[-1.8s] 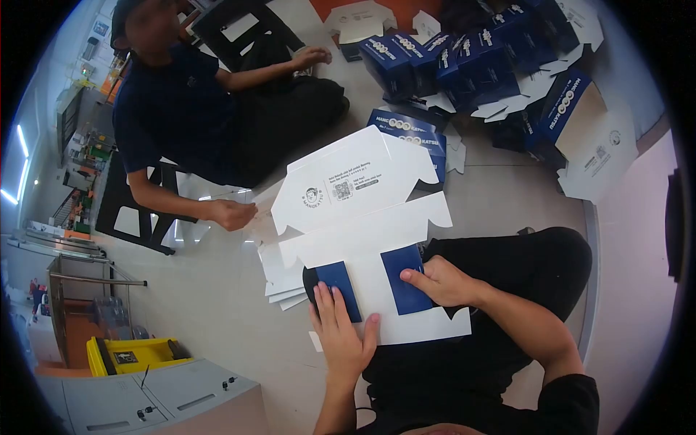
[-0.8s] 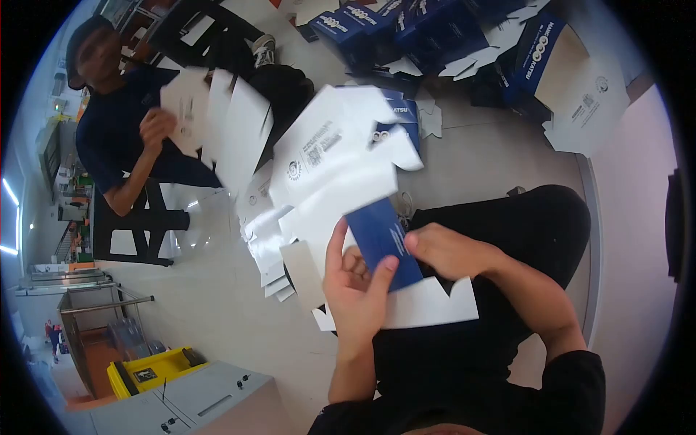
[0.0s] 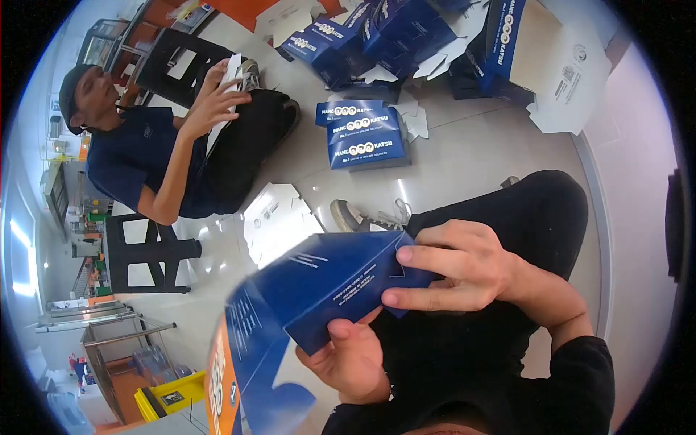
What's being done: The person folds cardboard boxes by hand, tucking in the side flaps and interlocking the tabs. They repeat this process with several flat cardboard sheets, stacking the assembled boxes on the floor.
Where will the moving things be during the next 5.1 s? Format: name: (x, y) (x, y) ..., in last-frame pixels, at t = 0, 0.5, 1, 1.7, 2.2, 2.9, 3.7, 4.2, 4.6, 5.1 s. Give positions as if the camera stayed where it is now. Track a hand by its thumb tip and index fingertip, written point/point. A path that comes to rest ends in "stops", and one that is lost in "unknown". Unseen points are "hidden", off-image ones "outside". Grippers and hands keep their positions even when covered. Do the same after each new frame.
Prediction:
blue and orange cardboard box: (310, 304) (326, 255) (336, 254) (314, 280) (350, 286) (348, 283) (376, 255) (375, 210) (380, 190) (387, 230)
left hand: (323, 329)/(297, 278) (347, 296)/(338, 253) (349, 281)/(342, 247) (402, 262)/(386, 247) (406, 264)/(390, 247) (409, 269)/(396, 250) (415, 256)/(414, 231) (435, 240)/(431, 214) (336, 240)/(298, 220) (373, 277)/(375, 238)
right hand: (413, 278)/(390, 295) (408, 279)/(427, 224) (400, 272)/(415, 263) (406, 299)/(396, 292) (415, 273)/(399, 251) (390, 273)/(386, 248) (406, 249)/(405, 239) (424, 206)/(418, 175) (445, 168)/(440, 166) (380, 225)/(375, 201)

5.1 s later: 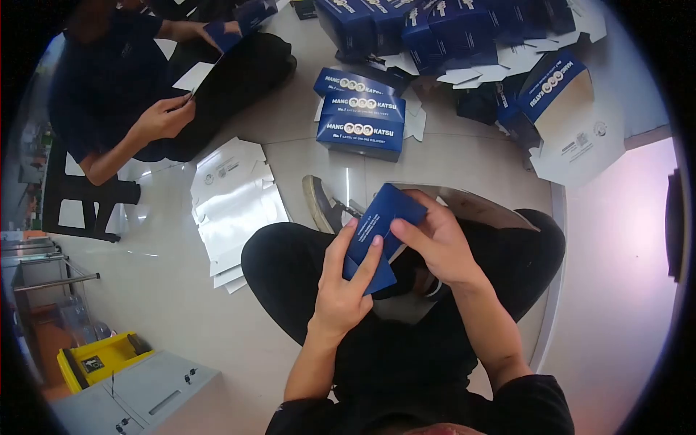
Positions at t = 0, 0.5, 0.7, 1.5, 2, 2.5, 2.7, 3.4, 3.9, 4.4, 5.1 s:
blue and orange cardboard box: (391, 228) (394, 219) (400, 216) (389, 234) (394, 225) (403, 223) (406, 223) (421, 213) (425, 223) (432, 232) (420, 231)
left hand: (357, 275)/(376, 234) (354, 274)/(368, 273) (346, 269)/(362, 261) (400, 280)/(376, 234) (369, 256)/(352, 225) (373, 251)/(357, 220) (374, 248)/(359, 219) (366, 249)/(358, 218) (381, 254)/(357, 219) (385, 254)/(387, 243) (376, 337)/(338, 218)
right hand: (394, 223)/(384, 193) (422, 215)/(408, 191) (412, 231)/(405, 197) (411, 265)/(400, 241) (398, 254)/(389, 245) (396, 252)/(393, 220) (395, 250)/(394, 226) (408, 237)/(411, 224) (393, 249)/(391, 221) (393, 265)/(396, 233) (491, 346)/(575, 247)

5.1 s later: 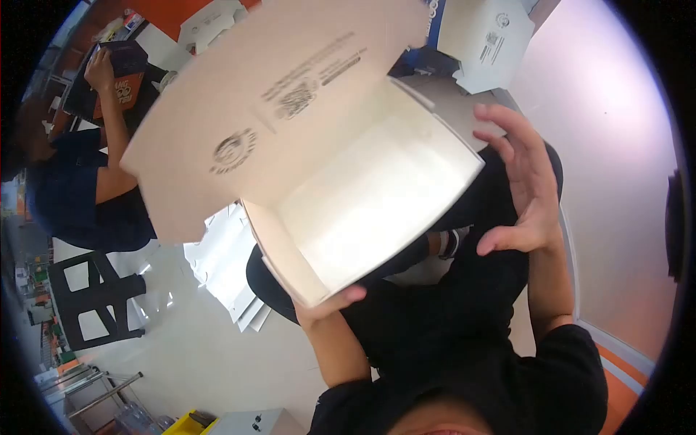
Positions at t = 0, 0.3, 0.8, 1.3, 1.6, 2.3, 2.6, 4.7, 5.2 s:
blue and orange cardboard box: (337, 174) (375, 110) (389, 122) (387, 154) (377, 158) (486, 144) stops
blue Mang Katsu box: (286, 113) (286, 113) (286, 113) (286, 113) (286, 113) (286, 73) (301, 98) (434, 125) (359, 139)
blue Mang Katsu box: (295, 137) (295, 137) (295, 137) (295, 137) (288, 135) (304, 32) (372, 90) hidden (361, 211)
left hand: (362, 288)/(290, 207) (373, 207)/(318, 121) (352, 111)/(340, 104) (353, 154)/(345, 147) (351, 156)/(338, 149) (334, 165)/(308, 167) (245, 133)/(286, 114) (428, 158)/(418, 138) (409, 198)/(384, 161)
right hand: (478, 249)/(496, 113) (457, 164)/(435, 47) (423, 149)/(412, 94) (375, 124)/(377, 114) (304, 128)/(289, 109) outside (441, 61)/(434, 54) (508, 127)/(477, 96) (409, 151)/(400, 108)

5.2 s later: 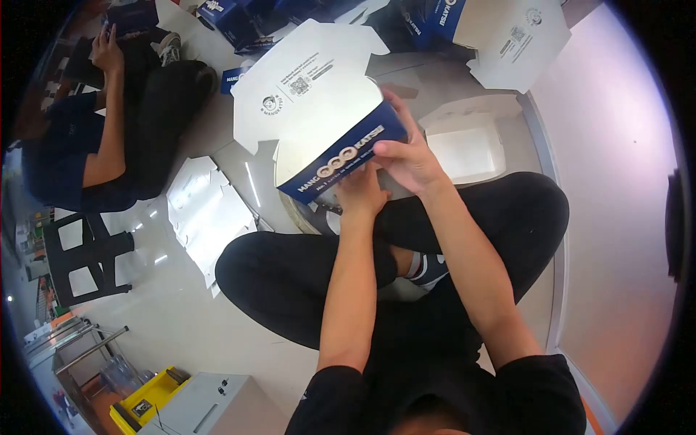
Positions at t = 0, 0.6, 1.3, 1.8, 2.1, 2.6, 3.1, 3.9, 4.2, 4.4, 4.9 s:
blue Mang Katsu box: (324, 125) (340, 109) (359, 127) (372, 122) (361, 125) (338, 151) (344, 147) (330, 145) stops
blue Mang Katsu box: (326, 200) (362, 169) (362, 169) (375, 165) (369, 167) hidden hidden hidden hidden hidden hidden
left hand: (388, 190)/(366, 145) (287, 125)/(274, 136) (319, 138)/(313, 122) (333, 132)/(325, 122) (319, 143)/(317, 129) (386, 178)/(379, 132) (381, 183)/(384, 143) (373, 138)/(363, 126) (375, 140)/(368, 132) (377, 141)/(370, 138) (386, 135)/(379, 137)
right hand: (377, 146)/(382, 92) (394, 106)/(393, 98) (402, 120)/(411, 111) (423, 111)/(425, 104) (407, 116)/(412, 112) (384, 141)/(379, 136) (390, 144)/(392, 134) (382, 148)/(390, 138) (390, 142)/(390, 137) stops

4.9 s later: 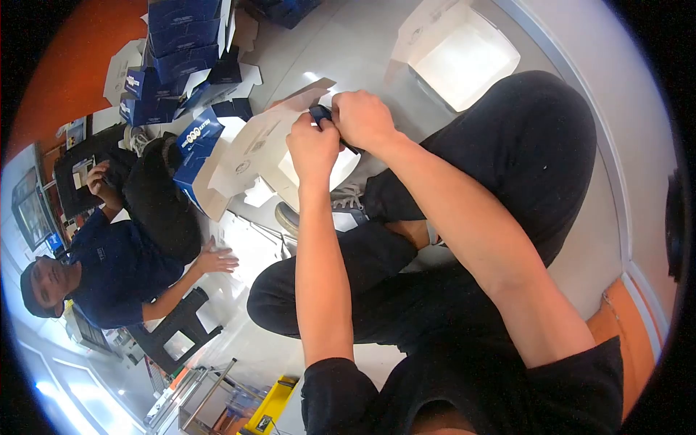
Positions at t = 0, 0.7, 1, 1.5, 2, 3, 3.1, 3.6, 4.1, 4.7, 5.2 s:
blue Mang Katsu box: (281, 154) (290, 147) (300, 147) (302, 145) (300, 124) (297, 182) (297, 182) hidden hidden hidden hidden
blue box with white interior: (207, 161) (207, 161) (207, 161) (207, 161) (229, 190) (207, 183) (217, 181) (249, 178) (275, 160) (284, 143) (278, 144)
left hand: (325, 117)/(324, 121) (316, 108)/(324, 117) (275, 173)/(261, 172) (274, 173)/(263, 165) (207, 205)/(200, 201) (286, 162)/(260, 156) (263, 168)/(239, 174) (274, 180)/(272, 171) (284, 180)/(281, 171) (267, 146)/(250, 146) (233, 157)/(229, 159)
right hand: (338, 118)/(339, 113) (335, 122)/(343, 115) (348, 123)/(350, 121) (351, 117)/(353, 114) (344, 105)/(358, 90) (314, 165)/(277, 50) (322, 158)/(286, 49) (351, 145)/(295, 62) (362, 135)/(333, 85) (345, 139)/(339, 65) (346, 98)/(347, 61)

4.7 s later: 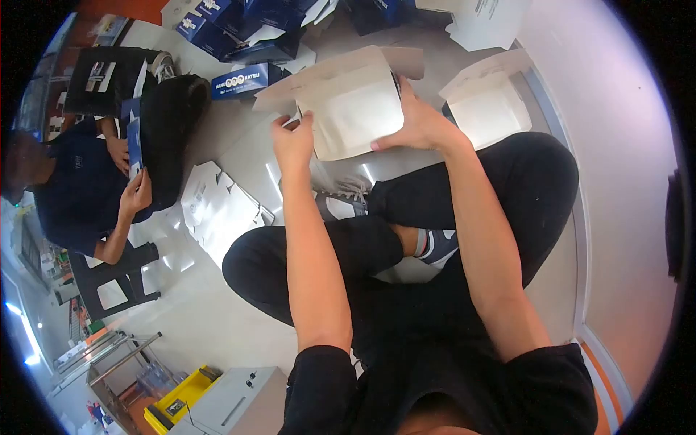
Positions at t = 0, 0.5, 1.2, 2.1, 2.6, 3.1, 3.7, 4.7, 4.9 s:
blue box with white interior: (348, 109) (347, 106) (352, 103) (341, 131) (348, 115) (347, 109) (344, 109) (345, 124) (345, 124)
left hand: (307, 116)/(287, 112) (278, 109)/(271, 110) (301, 111)/(293, 110) (368, 100)/(356, 106) (377, 118)/(369, 110) (375, 116)/(365, 111) (374, 116)/(366, 112) (369, 160)/(366, 118) (369, 161)/(367, 118)
right hand: (381, 135)/(399, 79) (394, 105)/(404, 79) (400, 106)/(407, 95) (378, 119)/(381, 128) (388, 123)/(388, 119) (383, 118)/(381, 112) (380, 118)/(382, 113) (385, 138)/(384, 107) (385, 139)/(382, 109)

